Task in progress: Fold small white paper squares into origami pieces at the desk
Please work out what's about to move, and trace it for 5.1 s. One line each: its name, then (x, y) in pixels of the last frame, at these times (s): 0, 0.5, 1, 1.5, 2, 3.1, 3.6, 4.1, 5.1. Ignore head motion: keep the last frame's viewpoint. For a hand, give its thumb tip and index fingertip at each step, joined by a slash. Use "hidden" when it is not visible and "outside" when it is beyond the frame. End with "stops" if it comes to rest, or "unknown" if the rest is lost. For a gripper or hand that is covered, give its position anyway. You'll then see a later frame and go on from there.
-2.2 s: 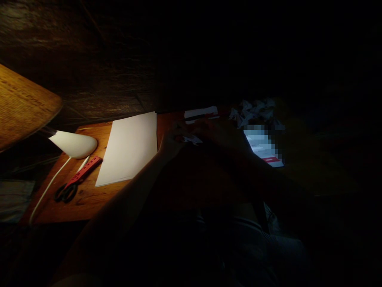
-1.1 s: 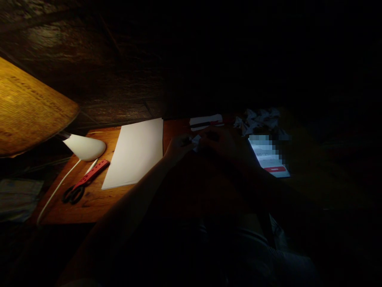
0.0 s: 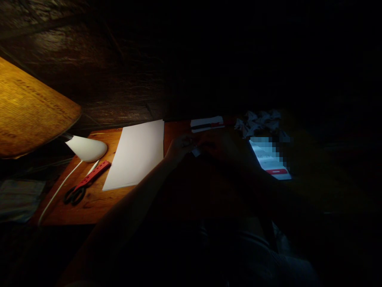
right hand: (202, 146)/(195, 148) (203, 147)/(194, 150) (201, 146)/(196, 140) (205, 143)/(200, 143) (204, 142)/(199, 141) (205, 144)/(198, 144) (207, 144)/(200, 145) (206, 145)/(201, 146) (202, 139)/(202, 143)

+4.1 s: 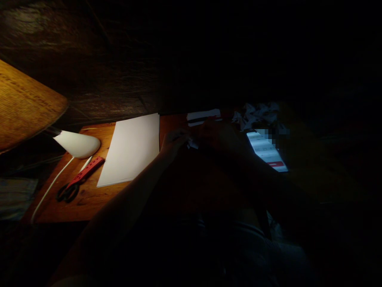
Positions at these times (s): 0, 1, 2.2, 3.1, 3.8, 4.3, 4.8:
left hand: (190, 137)/(190, 137) (195, 138)/(191, 132) (196, 140)/(191, 139) (194, 138)/(190, 142) (195, 139)/(189, 144) (196, 144)/(191, 147) (195, 140)/(190, 143)
right hand: (203, 138)/(198, 140) (199, 133)/(198, 136) (195, 136)/(199, 142) (201, 127)/(200, 135) (195, 136)/(201, 142) (195, 142)/(197, 144) (193, 137)/(198, 142)

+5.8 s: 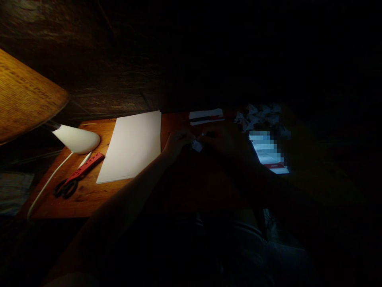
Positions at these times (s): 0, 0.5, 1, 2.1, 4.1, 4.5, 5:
small white folded paper piece: (197, 144) (197, 142) (196, 139) stops

